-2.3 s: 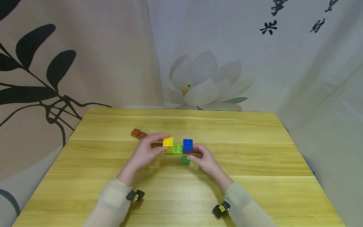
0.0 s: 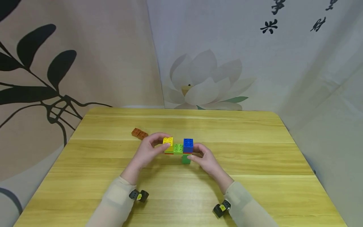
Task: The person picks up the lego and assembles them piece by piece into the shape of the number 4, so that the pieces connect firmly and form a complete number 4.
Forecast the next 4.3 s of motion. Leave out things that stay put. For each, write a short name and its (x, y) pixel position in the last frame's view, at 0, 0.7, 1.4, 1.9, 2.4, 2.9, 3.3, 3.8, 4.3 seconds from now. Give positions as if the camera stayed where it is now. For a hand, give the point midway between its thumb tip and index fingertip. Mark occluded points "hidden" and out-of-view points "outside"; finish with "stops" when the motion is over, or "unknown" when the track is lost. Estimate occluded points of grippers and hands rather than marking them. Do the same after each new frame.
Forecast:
left hand: (167, 141) (168, 142) (169, 142) (167, 141) (153, 136) (143, 132) (136, 130) (136, 132) (135, 133)

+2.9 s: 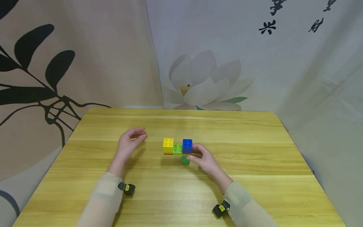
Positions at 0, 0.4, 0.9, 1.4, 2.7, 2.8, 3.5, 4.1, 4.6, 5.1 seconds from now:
brown lego brick: (135, 133) (135, 133) (135, 133) (135, 134) (133, 134) (135, 134) (151, 131) (171, 131) (182, 137) (188, 140)
left hand: (142, 132) (135, 130) (135, 132) (134, 134) (131, 135) (132, 134) (148, 131) (169, 131) (180, 137) (186, 141)

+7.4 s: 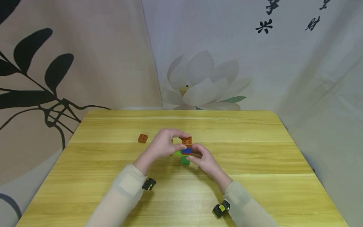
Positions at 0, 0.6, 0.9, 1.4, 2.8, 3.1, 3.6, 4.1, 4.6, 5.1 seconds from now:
brown lego brick: (143, 138) (143, 138) (143, 138) (143, 138) (143, 138) (142, 139) (143, 141) (146, 141) (153, 134) (163, 137)
left hand: (185, 142) (183, 140) (175, 135) (156, 130) (141, 136) (141, 137) (141, 140) (144, 141) (152, 134) (162, 137)

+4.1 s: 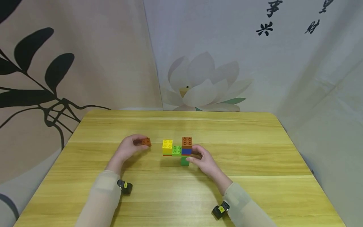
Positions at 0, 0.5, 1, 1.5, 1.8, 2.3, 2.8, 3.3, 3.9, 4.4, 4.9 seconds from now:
brown lego brick: (146, 142) (155, 134) (164, 137) (167, 141) stops
left hand: (144, 142) (153, 135) (163, 137) (166, 140) (166, 141) (166, 140) (167, 140) (168, 140) (168, 140) (167, 140) (163, 144)

